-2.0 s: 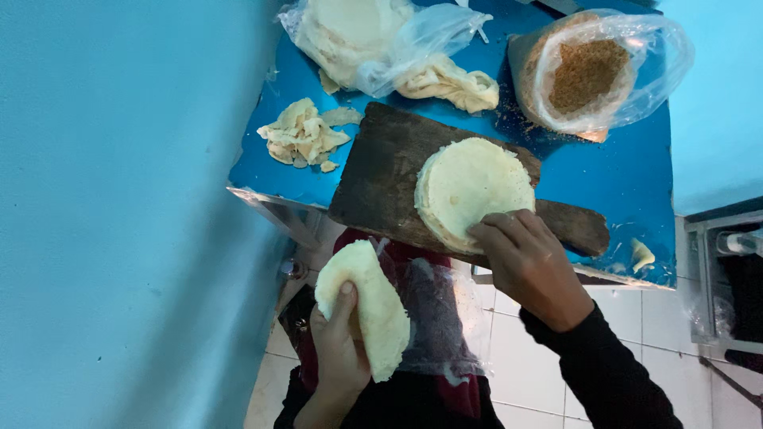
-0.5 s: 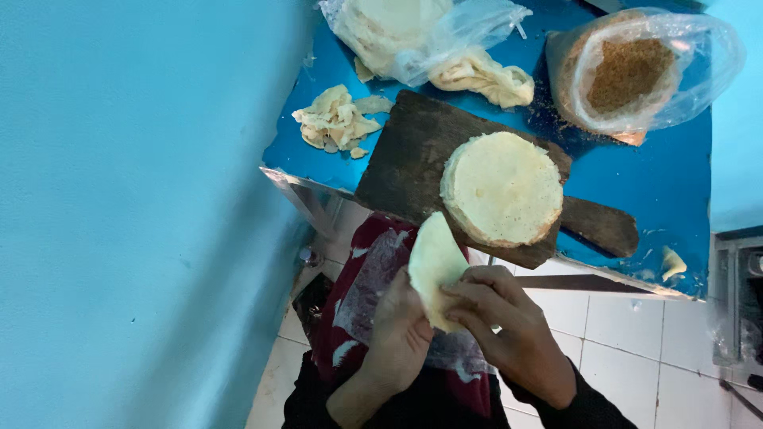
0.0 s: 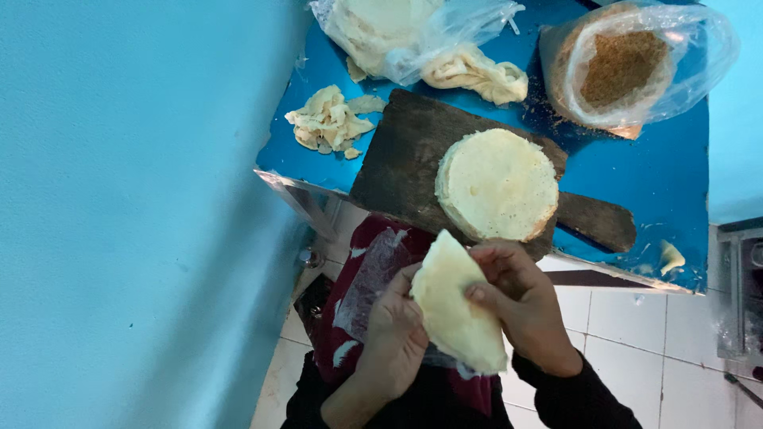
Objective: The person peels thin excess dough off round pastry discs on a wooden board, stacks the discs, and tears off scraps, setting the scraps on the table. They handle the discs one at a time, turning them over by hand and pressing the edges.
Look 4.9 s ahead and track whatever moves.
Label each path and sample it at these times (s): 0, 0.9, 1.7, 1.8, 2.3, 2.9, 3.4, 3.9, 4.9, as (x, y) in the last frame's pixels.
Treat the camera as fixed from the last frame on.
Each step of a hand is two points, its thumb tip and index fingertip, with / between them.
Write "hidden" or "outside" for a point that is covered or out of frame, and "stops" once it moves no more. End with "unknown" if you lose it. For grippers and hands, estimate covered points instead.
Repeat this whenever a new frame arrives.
bunch of thin pastry discs: (459, 303) (442, 279) (436, 277) (435, 285) (436, 294) (436, 321) (396, 319) (408, 321) (428, 284)
thin round pastry disc: hidden hidden hidden hidden hidden (462, 315) (641, 211) (506, 175) (501, 184)
left hand: (413, 300)/(435, 267) (450, 328)/(435, 284) (436, 313)/(435, 288) (433, 314)/(431, 289) (412, 296)/(421, 290) (429, 305)/(433, 297) (355, 285)/(372, 282) (371, 285)/(382, 281) (396, 282)/(412, 273)
right hand: (468, 290)/(471, 252) (462, 320)/(462, 304) (460, 313)/(460, 299) (461, 303)/(461, 295) (474, 290)/(474, 278) (472, 293)/(465, 291) (690, 185)/(676, 193) (485, 214)/(490, 204) (457, 303)/(460, 273)

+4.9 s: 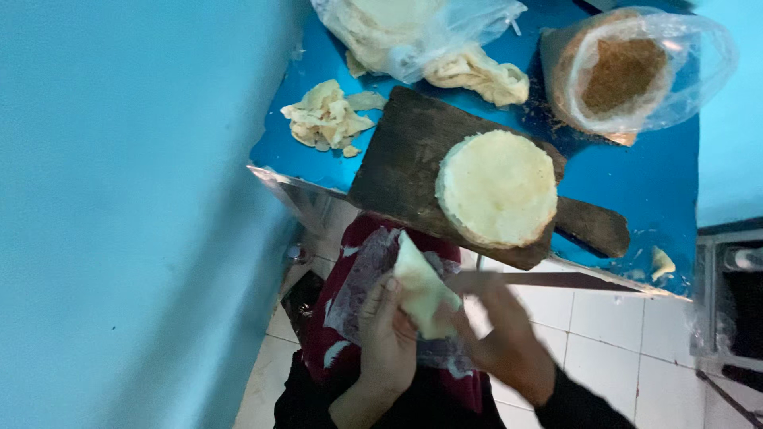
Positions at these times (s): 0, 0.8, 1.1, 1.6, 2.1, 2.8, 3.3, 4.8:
bunch of thin pastry discs: (422, 286) (435, 279) (444, 296) (436, 302) (423, 297) (372, 306) (391, 311) (394, 318)
thin round pastry disc: hidden hidden hidden hidden (467, 308) (682, 190) (498, 181) (497, 188)
left hand: (389, 283)/(406, 274) (436, 302)/(429, 271) (430, 299)/(423, 278) (435, 303)/(429, 286) (394, 294)/(406, 295) (343, 288)/(356, 275) (364, 293)/(376, 280) (378, 293)/(389, 283)
right hand: (451, 305)/(455, 275) (457, 302)/(448, 295) (468, 290)/(457, 287) (457, 296)/(454, 288) (478, 294)/(468, 278) (664, 183)/(677, 185) (482, 214)/(483, 202) (526, 156)/(529, 137)

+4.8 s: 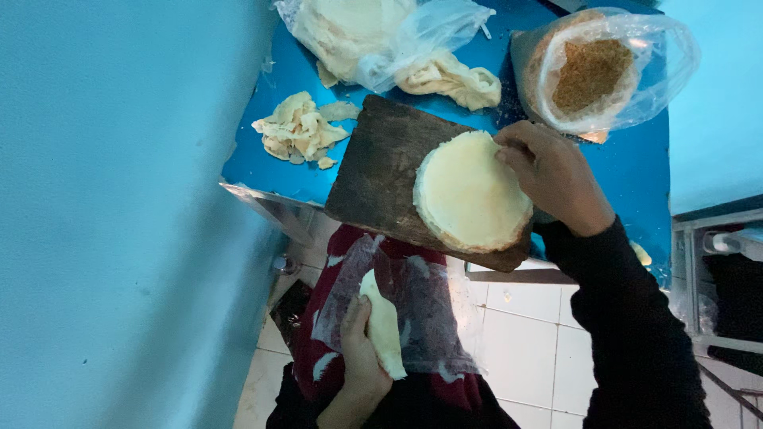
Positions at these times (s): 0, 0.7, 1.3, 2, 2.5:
bunch of thin pastry discs: (381, 324) (388, 327) (393, 318) (411, 285) (419, 311)
left hand: (363, 300)/(375, 288) (367, 305)/(376, 295) (375, 300)/(386, 296) (422, 310)/(416, 292) (417, 312)/(417, 303)
right hand: (500, 156)/(501, 137) (502, 241)/(496, 226) (502, 255)/(497, 237) (437, 311)/(428, 306) (441, 301)/(431, 302)

